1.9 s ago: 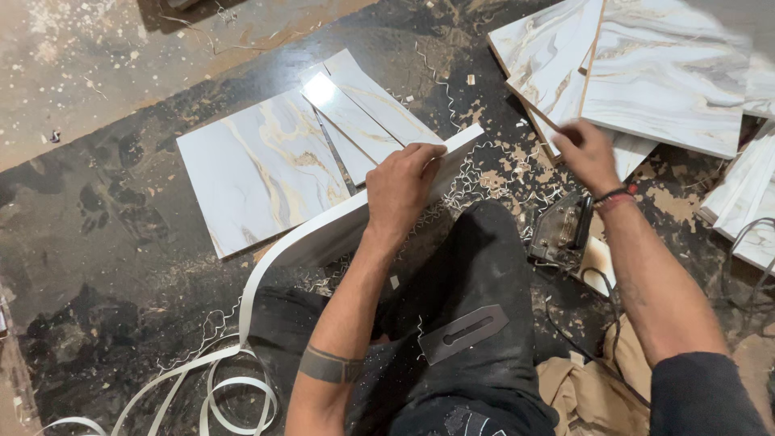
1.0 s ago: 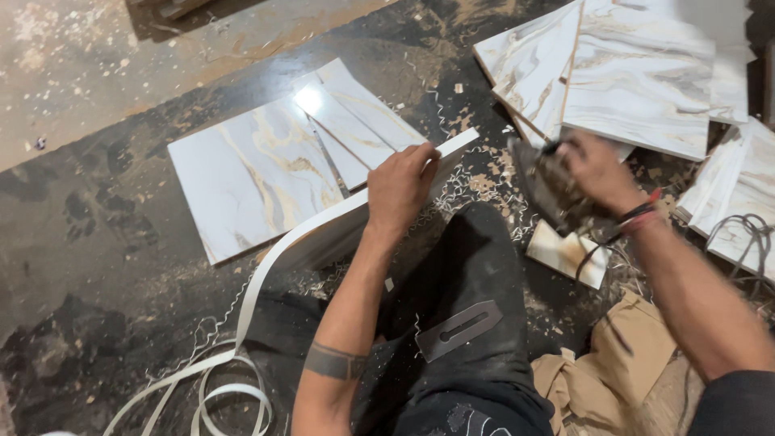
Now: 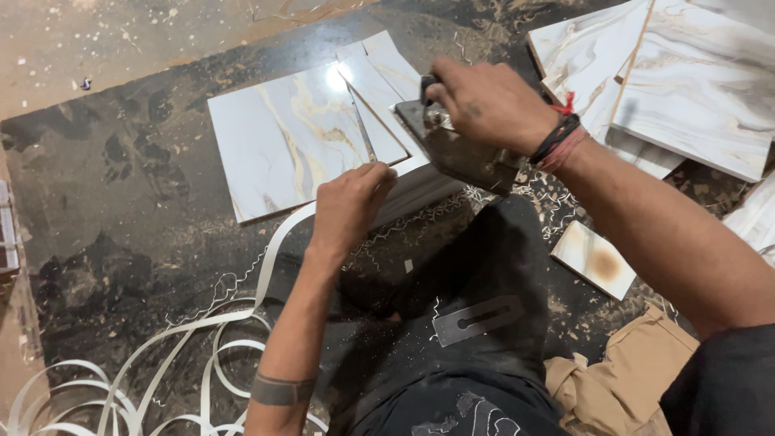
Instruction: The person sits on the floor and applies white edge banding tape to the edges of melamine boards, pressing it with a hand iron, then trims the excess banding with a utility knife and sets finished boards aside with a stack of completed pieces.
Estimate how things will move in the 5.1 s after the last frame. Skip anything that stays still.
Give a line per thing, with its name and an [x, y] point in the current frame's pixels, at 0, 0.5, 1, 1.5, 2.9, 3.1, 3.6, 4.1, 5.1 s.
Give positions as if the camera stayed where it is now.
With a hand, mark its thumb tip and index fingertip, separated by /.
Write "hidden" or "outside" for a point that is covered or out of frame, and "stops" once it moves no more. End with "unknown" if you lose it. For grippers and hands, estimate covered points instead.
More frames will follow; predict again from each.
old electric hand iron: [458, 148] [550, 114] [558, 143] [527, 134] [477, 135] [392, 159] [325, 183] [315, 187] [314, 187]
marble-patterned melamine board: [400, 194] [410, 183] [404, 192] [399, 188] [372, 198] [359, 202] [409, 193] stops
long white edge banding tape: [254, 309] [241, 321] [241, 291] [230, 312] [109, 386] [71, 435] outside outside outside
left hand: [392, 182]/[389, 181] [389, 183]/[386, 179] [381, 194]/[377, 188] [379, 182]/[377, 176] [308, 205]/[303, 198] [308, 203]/[303, 198] [279, 188]/[280, 188] [305, 186]/[305, 192] [303, 234]/[285, 210]
right hand: [434, 88]/[445, 85] [548, 44]/[554, 39] [551, 93]/[555, 86] [524, 72]/[530, 58] [465, 73]/[485, 75] [374, 105]/[401, 104] [291, 127]/[326, 126] [283, 126]/[320, 118] [278, 130]/[309, 128]

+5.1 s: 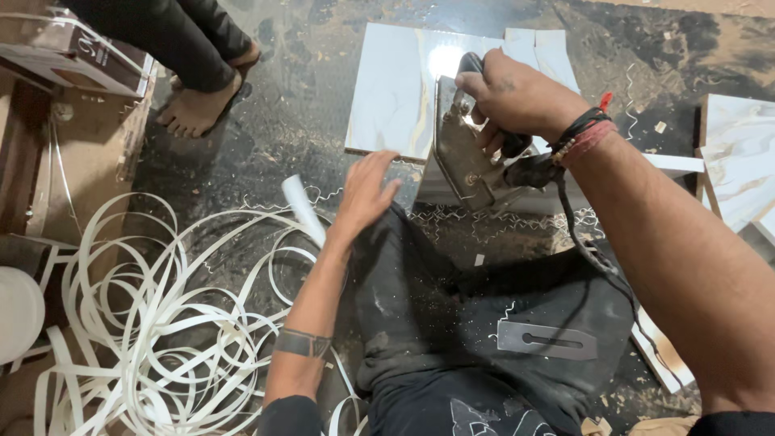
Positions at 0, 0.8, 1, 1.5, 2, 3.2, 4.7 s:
old electric hand iron: [472, 145] [709, 178] [697, 171] [458, 151] [661, 169] [543, 166] [634, 306]
marble-patterned melamine board: [539, 196] [523, 180] [521, 179] [532, 191] [508, 183] [479, 183] [528, 175]
left hand: [398, 186]/[393, 157] [434, 169]/[429, 149] [433, 168]/[429, 147] [424, 169]/[423, 151] [422, 173]/[421, 156] [425, 176]/[423, 157] [366, 155]/[362, 149]
right hand: [460, 78]/[480, 90] [738, 111]/[738, 125] [721, 108]/[718, 123] [428, 90]/[452, 95] [667, 106]/[674, 112] [530, 106]/[542, 109] [654, 287]/[657, 288]

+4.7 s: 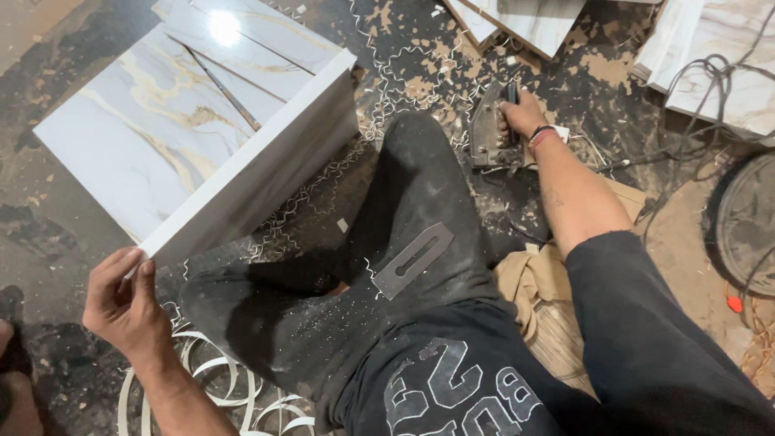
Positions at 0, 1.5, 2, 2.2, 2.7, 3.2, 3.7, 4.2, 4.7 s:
old electric hand iron: [494, 127] [451, 153] stops
marble-patterned melamine board: [260, 163] [289, 156] [294, 154] [286, 157] [282, 164] [288, 158] [297, 154] [294, 156] [285, 157]
left hand: [147, 260]/[137, 261] [236, 204]/[216, 206] [219, 219]/[202, 219] [216, 221]/[198, 223] [222, 218]/[203, 221] [224, 218]/[206, 218] [224, 218]/[207, 219] [232, 225]/[208, 209] [207, 232]/[162, 235]
right hand: [494, 99]/[498, 97] [295, 46]/[309, 39] [397, 3]/[385, 27] [389, 34]/[388, 47] [367, 46]/[382, 47] [383, 42]/[381, 46] outside [119, 274]/[100, 215] [336, 5]/[335, 40]

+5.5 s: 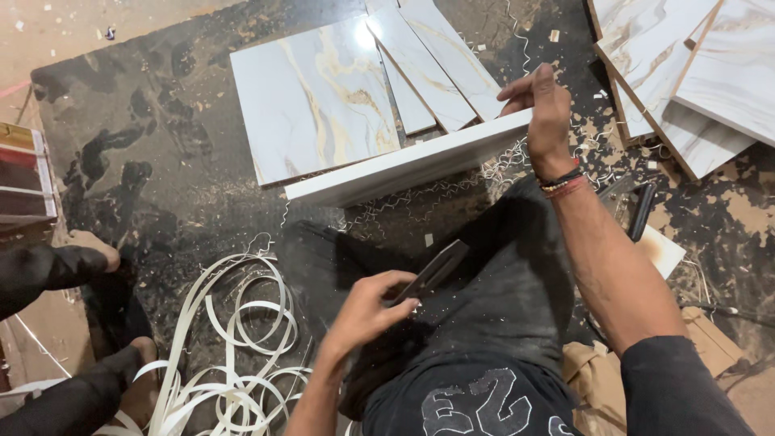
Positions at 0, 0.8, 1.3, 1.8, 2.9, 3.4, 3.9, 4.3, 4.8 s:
marble-patterned melamine board: [414, 166] [416, 165] [428, 158] [419, 167] [407, 177] [404, 177] [409, 180] [407, 184] [411, 179]
flat slotted metal blade: [430, 274] [439, 320] [411, 187] [327, 136] [423, 137] [388, 124] [491, 62] [429, 108] [331, 139]
left hand: [414, 304]/[414, 282] [437, 273]/[434, 271] [386, 213]/[402, 185] [355, 145]/[383, 146] [410, 149]/[415, 134] [386, 135]/[386, 114] [333, 220]/[304, 201] [340, 215]/[316, 205] [350, 204]/[274, 170]
right hand: [552, 67]/[504, 99] [554, 70]/[511, 100] [563, 85]/[503, 105] [560, 88]/[511, 111] [522, 80]/[508, 86] [415, 143]/[393, 109] [475, 92]/[461, 96] [404, 156]/[401, 164] [308, 166]/[308, 174]

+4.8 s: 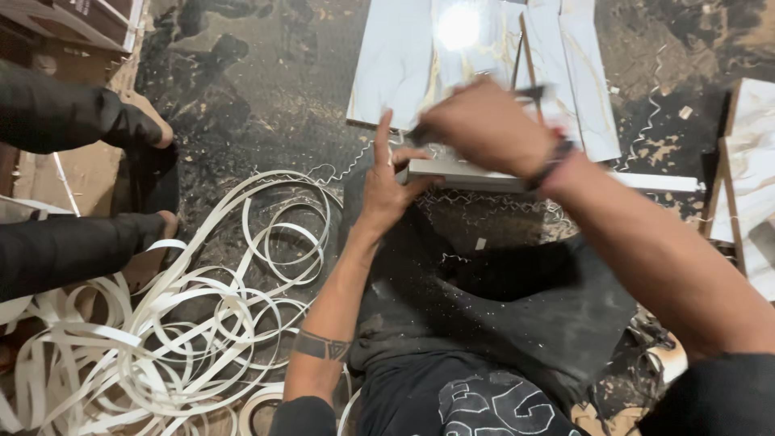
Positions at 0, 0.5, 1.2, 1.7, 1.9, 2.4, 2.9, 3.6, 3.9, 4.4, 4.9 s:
marble-patterned melamine board: [515, 184] [541, 175] [596, 192] outside outside stops
marble-patterned melamine board: [430, 61] [430, 61] [430, 61] [430, 61] [430, 61] [430, 61] [430, 61] [426, 83] [438, 111] [531, 177] [525, 178]
flat slotted metal blade: [478, 111] [500, 214] [525, 335] stops
long white edge banding tape: [182, 321] [182, 321] [182, 321] [182, 321] [182, 321] [182, 321] [182, 321] [182, 321] [182, 321] [182, 321] [174, 339]
left hand: [441, 181]/[389, 115] [428, 169]/[431, 155] [358, 212]/[360, 194] [370, 230]/[381, 218] [375, 226]/[384, 214] [336, 172]/[331, 159] [349, 150]/[332, 133] [337, 137]/[329, 158] [415, 215]/[406, 216] [471, 238]/[472, 224] [263, 222]/[241, 229]
right hand: [432, 127]/[424, 133] [488, 348]/[492, 336] [579, 189]/[565, 165] outside [710, 237]/[714, 231] [505, 207]/[504, 195] [465, 154]/[493, 128] [484, 180]/[499, 154] [498, 208]/[518, 168] [606, 215]/[598, 211] [575, 210]/[576, 202]

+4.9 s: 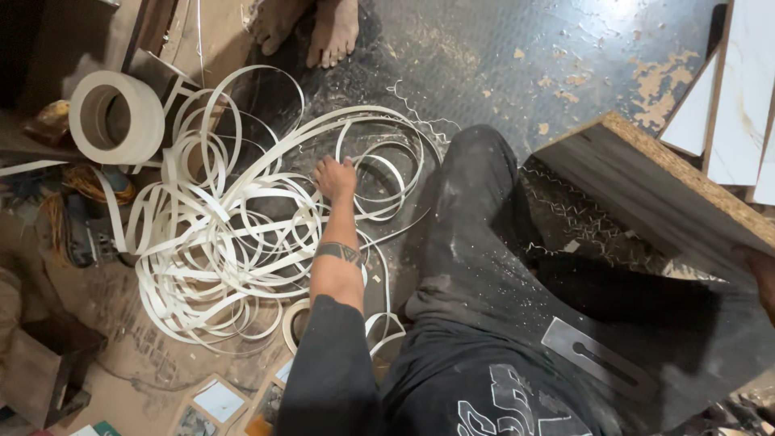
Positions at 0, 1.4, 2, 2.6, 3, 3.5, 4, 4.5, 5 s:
old electric hand iron: [770, 405] [770, 405] [770, 405] [770, 405] [739, 395] outside outside outside outside
marble-patterned melamine board: [660, 200] [737, 204] [732, 191] [698, 192] [695, 182] [679, 177] [680, 179] [666, 173] [706, 182]
long white edge banding tape: [248, 230] [431, 197] [416, 163] [496, 197] [489, 190] [467, 179] [465, 182] [457, 179] [450, 179]
left hand: [350, 152]/[329, 152] [676, 166]/[702, 144] [549, 118]/[573, 86] outside outside outside outside outside [740, 181]/[745, 171]
right hand: [703, 256]/[709, 249] [774, 197]/outside outside outside [774, 372]/[755, 399] outside outside outside outside

